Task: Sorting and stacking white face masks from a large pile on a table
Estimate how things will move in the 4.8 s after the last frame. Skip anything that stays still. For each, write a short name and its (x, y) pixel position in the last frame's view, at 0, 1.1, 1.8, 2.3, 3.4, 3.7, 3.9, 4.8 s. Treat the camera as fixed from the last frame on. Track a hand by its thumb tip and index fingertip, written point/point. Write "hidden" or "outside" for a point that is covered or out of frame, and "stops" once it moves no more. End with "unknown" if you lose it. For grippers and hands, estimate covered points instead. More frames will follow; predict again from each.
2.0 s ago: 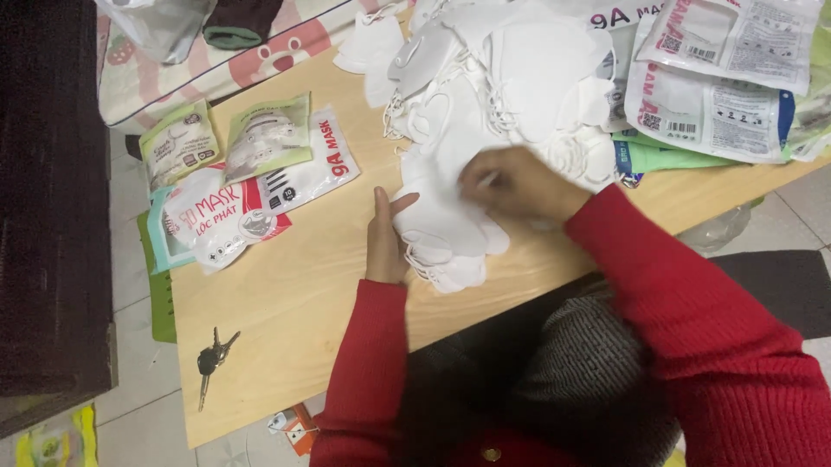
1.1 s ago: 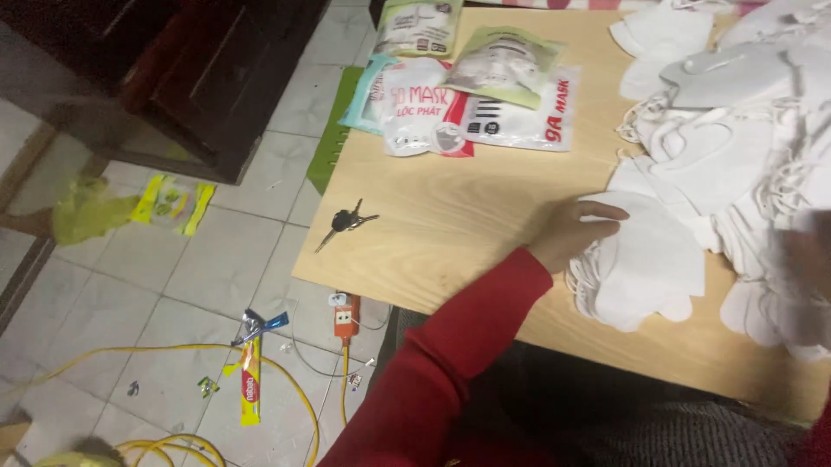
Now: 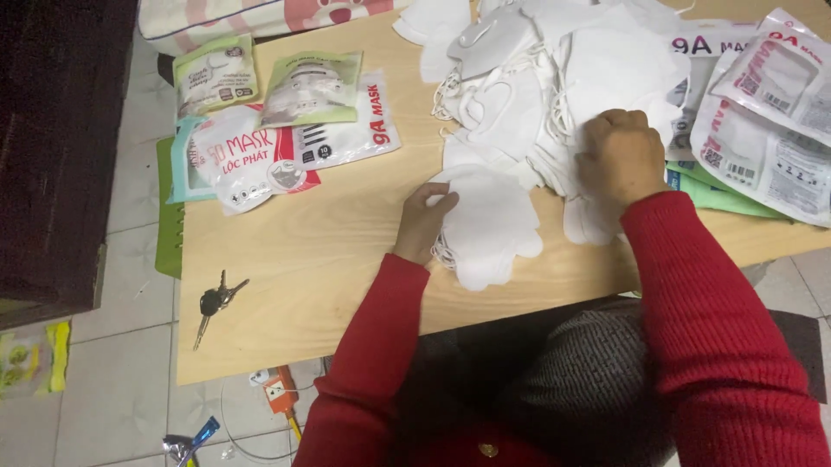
white face mask: hidden (612, 80) (475, 208) (482, 219) hidden hidden hidden hidden
white face mask: hidden hidden hidden (618, 72) (608, 83) (488, 180) (479, 217) (482, 218)
left hand: (455, 194)/(448, 186) (457, 195)/(442, 165) (449, 182)/(450, 182) (453, 191)/(450, 175) (452, 191)/(453, 176) (441, 170)/(456, 176) (452, 187)/(449, 177) (450, 194)/(452, 177)
right hand: (582, 163)/(580, 138) (602, 149)/(594, 130) (506, 224)/(496, 217) (629, 136)/(617, 116) (581, 149)/(580, 139) (522, 199)/(510, 188) (524, 203)/(511, 190) (591, 158)/(596, 137)

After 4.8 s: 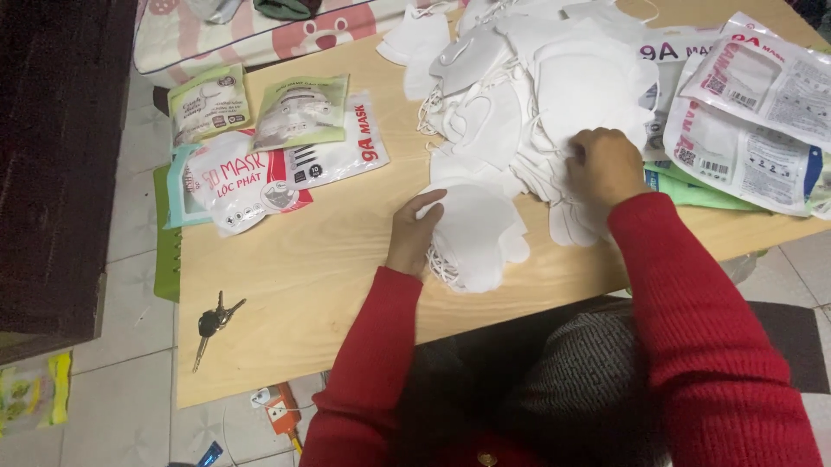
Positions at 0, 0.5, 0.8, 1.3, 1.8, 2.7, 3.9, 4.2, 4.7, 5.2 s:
white face mask: (580, 97) (483, 174) (471, 221) (472, 226) hidden hidden hidden hidden hidden hidden
white face mask: hidden (587, 90) (587, 90) (593, 94) (483, 198) (477, 211) hidden hidden hidden hidden
white face mask: hidden hidden hidden hidden hidden hidden (581, 79) (581, 83) (469, 206) (461, 211)
left hand: (439, 205)/(440, 189) (433, 189)/(443, 188) (443, 204)/(436, 190) (443, 206)/(441, 188) (427, 185)/(443, 191) (434, 203)/(434, 199) (438, 205)/(399, 165) (436, 206)/(435, 182) (422, 193)/(431, 192) (431, 196)/(433, 191)
right hand: (573, 163)/(576, 143) (531, 208)/(521, 200) (546, 188)/(536, 168) (571, 163)/(572, 141) (499, 221)/(494, 211) (564, 141)/(566, 120) (572, 150)/(567, 134) (594, 138)/(592, 128) (470, 235)/(467, 224) (605, 148)/(596, 133)

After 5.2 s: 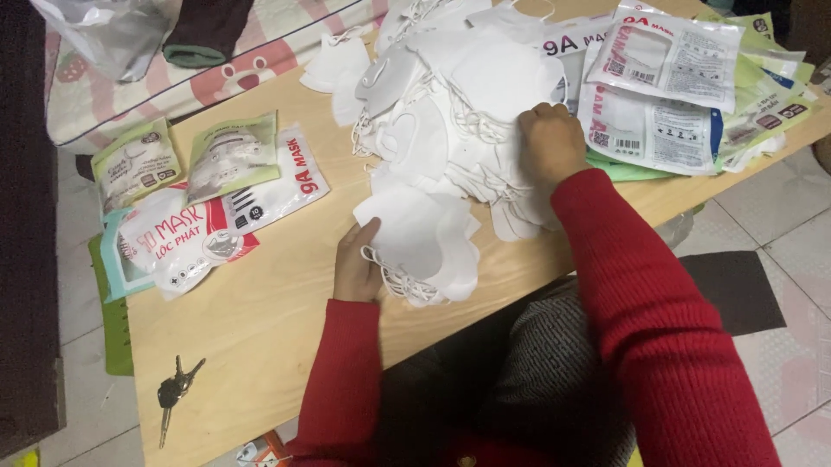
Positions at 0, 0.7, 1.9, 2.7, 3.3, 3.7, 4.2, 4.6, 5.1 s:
stack of white face masks: (422, 249) (447, 221) (419, 252) (406, 242) (408, 246) (409, 243) stops
white face mask: hidden hidden hidden (429, 166) (401, 211) (406, 212) hidden hidden hidden
white face mask: hidden hidden hidden hidden (482, 90) (485, 84) (388, 201) (396, 212) hidden
white face mask: hidden hidden hidden hidden hidden hidden (448, 133) (440, 139) (430, 135)
left hand: (376, 218)/(378, 212) (389, 216)/(387, 212) (350, 213)/(372, 213) (373, 201)/(368, 199) (371, 201)/(374, 200) (375, 204)/(360, 190) (360, 194)/(358, 183) (376, 205)/(370, 193) (368, 200)/(368, 185)

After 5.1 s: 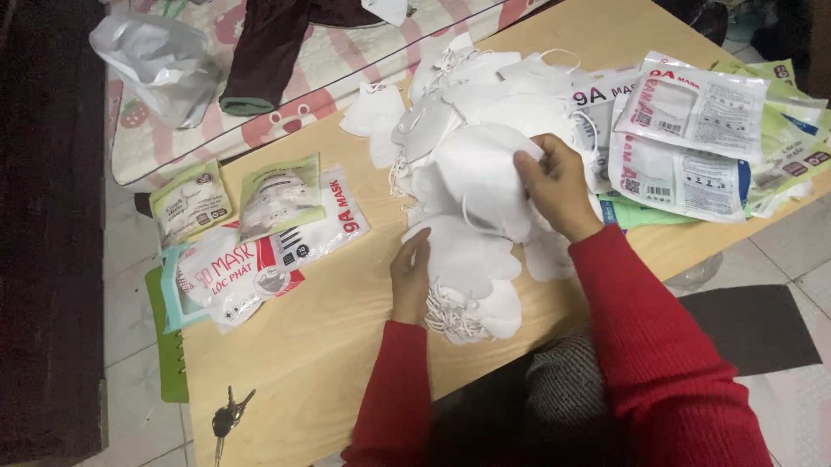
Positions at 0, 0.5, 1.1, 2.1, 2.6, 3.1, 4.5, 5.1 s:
stack of white face masks: (467, 279) (470, 271) (469, 274) (453, 289) (475, 234) (522, 170) (500, 173) (500, 173)
white face mask: (486, 179) (452, 237) hidden hidden hidden hidden hidden hidden
white face mask: hidden (531, 128) (453, 208) (400, 268) (386, 277) (436, 258) hidden hidden
left hand: (425, 240)/(423, 224) (433, 243)/(404, 225) (412, 231)/(432, 227) (380, 248)/(391, 238) (376, 255)/(384, 235) (411, 245)/(387, 223) (401, 232)/(418, 231) (420, 250)/(409, 229)
right hand: (516, 159)/(517, 155) (513, 185)/(517, 160) (486, 231)/(478, 224) (448, 301)/(469, 244) (466, 237)/(492, 185) (554, 142)/(562, 122) (452, 265)/(447, 259) (535, 192)/(534, 175)

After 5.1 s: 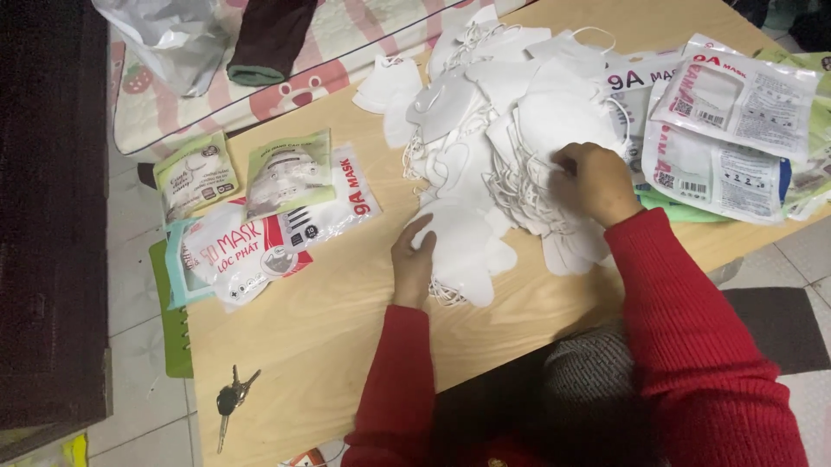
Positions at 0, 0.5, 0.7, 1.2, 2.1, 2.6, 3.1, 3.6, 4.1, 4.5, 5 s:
white face mask: (558, 127) (452, 232) (448, 236) (457, 238) (458, 244) (464, 245) hidden hidden hidden hidden hidden
white face mask: hidden hidden hidden (563, 137) (563, 137) (553, 135) (469, 226) (471, 232) hidden hidden hidden
white face mask: hidden hidden hidden hidden hidden hidden (559, 140) (558, 139) (469, 231) (455, 247) hidden
white face mask: hidden hidden hidden hidden hidden hidden hidden hidden (559, 144) (489, 196) (460, 238)
left hand: (434, 234)/(423, 212) (411, 213)/(430, 213) (421, 218)/(427, 219) (423, 218)/(428, 216) (435, 226)/(419, 209) stops
right hand: (556, 180)/(557, 161) (461, 251)/(460, 245) (452, 269)/(454, 261) (481, 221)/(479, 199) (527, 181)/(525, 162) (545, 176)/(544, 161) (505, 202)/(500, 186) (575, 147)/(588, 132) (484, 206)/(488, 179) (522, 179)/(523, 172) (479, 201)/(479, 190)

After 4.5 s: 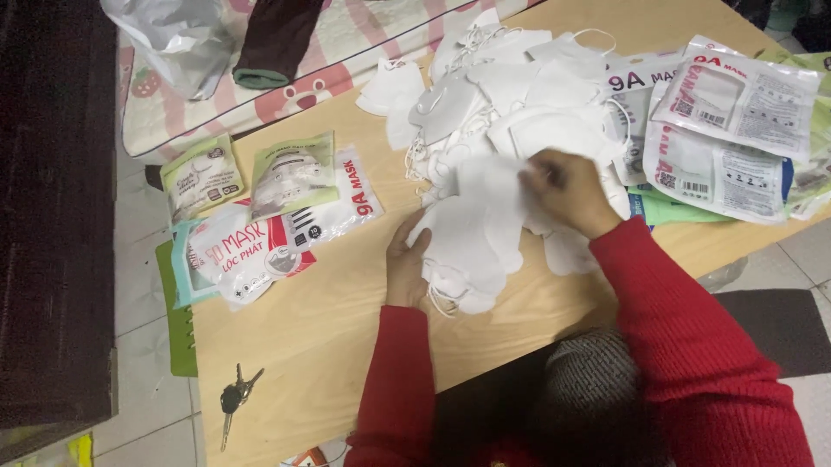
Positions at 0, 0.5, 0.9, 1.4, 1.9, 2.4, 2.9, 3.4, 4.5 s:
white face mask: (491, 195) (462, 237) (469, 254) (469, 254) hidden hidden hidden hidden hidden
white face mask with valve: (447, 108) (447, 108) (445, 105) (486, 194) (459, 236) (467, 246) (478, 265) hidden hidden
white face mask: hidden hidden hidden hidden (555, 143) (556, 148) (482, 197) (468, 242) hidden
left hand: (427, 227)/(420, 211) (431, 223)/(426, 215) (436, 231)/(430, 216) (426, 222)/(427, 214) (406, 215)/(425, 211) (437, 229)/(433, 218) (444, 225)/(445, 214) (439, 235)/(423, 211) (439, 233)/(438, 218)
right hand: (523, 178)/(524, 172) (481, 200)/(481, 190) (461, 156)/(451, 146) (508, 144)/(501, 135) (470, 197)/(466, 189) (550, 192)/(557, 163) (512, 207)/(510, 189) (548, 195)/(548, 170) (555, 194)/(548, 182)

